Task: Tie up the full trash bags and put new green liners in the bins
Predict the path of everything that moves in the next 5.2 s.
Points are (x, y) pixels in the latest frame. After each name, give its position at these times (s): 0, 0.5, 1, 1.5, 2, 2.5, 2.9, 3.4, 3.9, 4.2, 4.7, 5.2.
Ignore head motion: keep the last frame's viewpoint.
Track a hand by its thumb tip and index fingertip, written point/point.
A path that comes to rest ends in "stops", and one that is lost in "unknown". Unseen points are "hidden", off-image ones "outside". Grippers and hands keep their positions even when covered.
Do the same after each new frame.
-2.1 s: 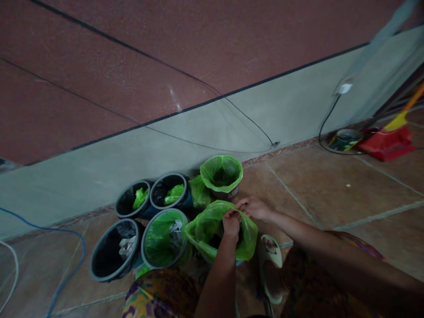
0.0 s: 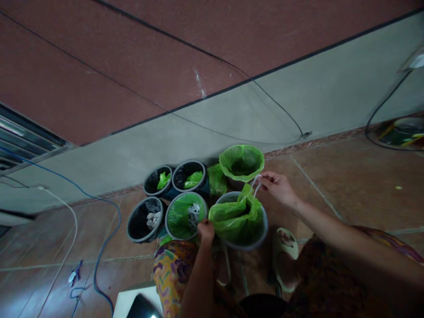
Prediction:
left hand: (211, 221)/(213, 222) (210, 208)/(207, 206) (227, 199)/(224, 193) (224, 200)/(222, 192) (226, 200)/(231, 206) (240, 207)/(246, 205) (238, 200)/(238, 211) (240, 210)/(242, 213) (232, 208)/(236, 209) (233, 208)/(234, 209) stops
right hand: (256, 176)/(257, 181) (251, 177)/(252, 179) (235, 197)/(230, 190) (225, 193)/(231, 202) (232, 176)/(230, 176) (218, 183)/(216, 182) (233, 176)/(234, 174) (232, 208)/(232, 209) (238, 210)/(232, 210) (235, 208)/(233, 209) (233, 199)/(232, 201) (236, 203)/(234, 204)

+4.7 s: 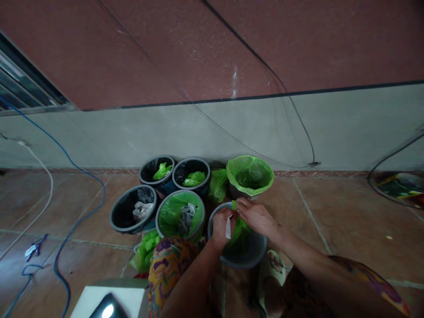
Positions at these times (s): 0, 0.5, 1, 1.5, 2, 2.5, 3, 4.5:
left hand: (235, 215)/(239, 218) (236, 216)/(239, 221) (231, 214)/(232, 221) (236, 208)/(235, 216) (246, 220)/(246, 220) (237, 212)/(236, 215) (235, 218)/(236, 218) (234, 212)/(235, 217)

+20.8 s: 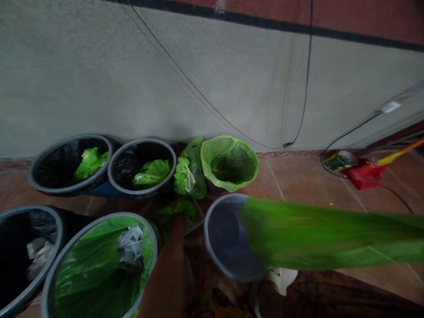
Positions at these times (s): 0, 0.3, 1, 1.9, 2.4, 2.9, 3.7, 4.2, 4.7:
new green bin liner: hidden (344, 236) (285, 263) (245, 238) (255, 240) (282, 255) (252, 237) (254, 246) (259, 248)

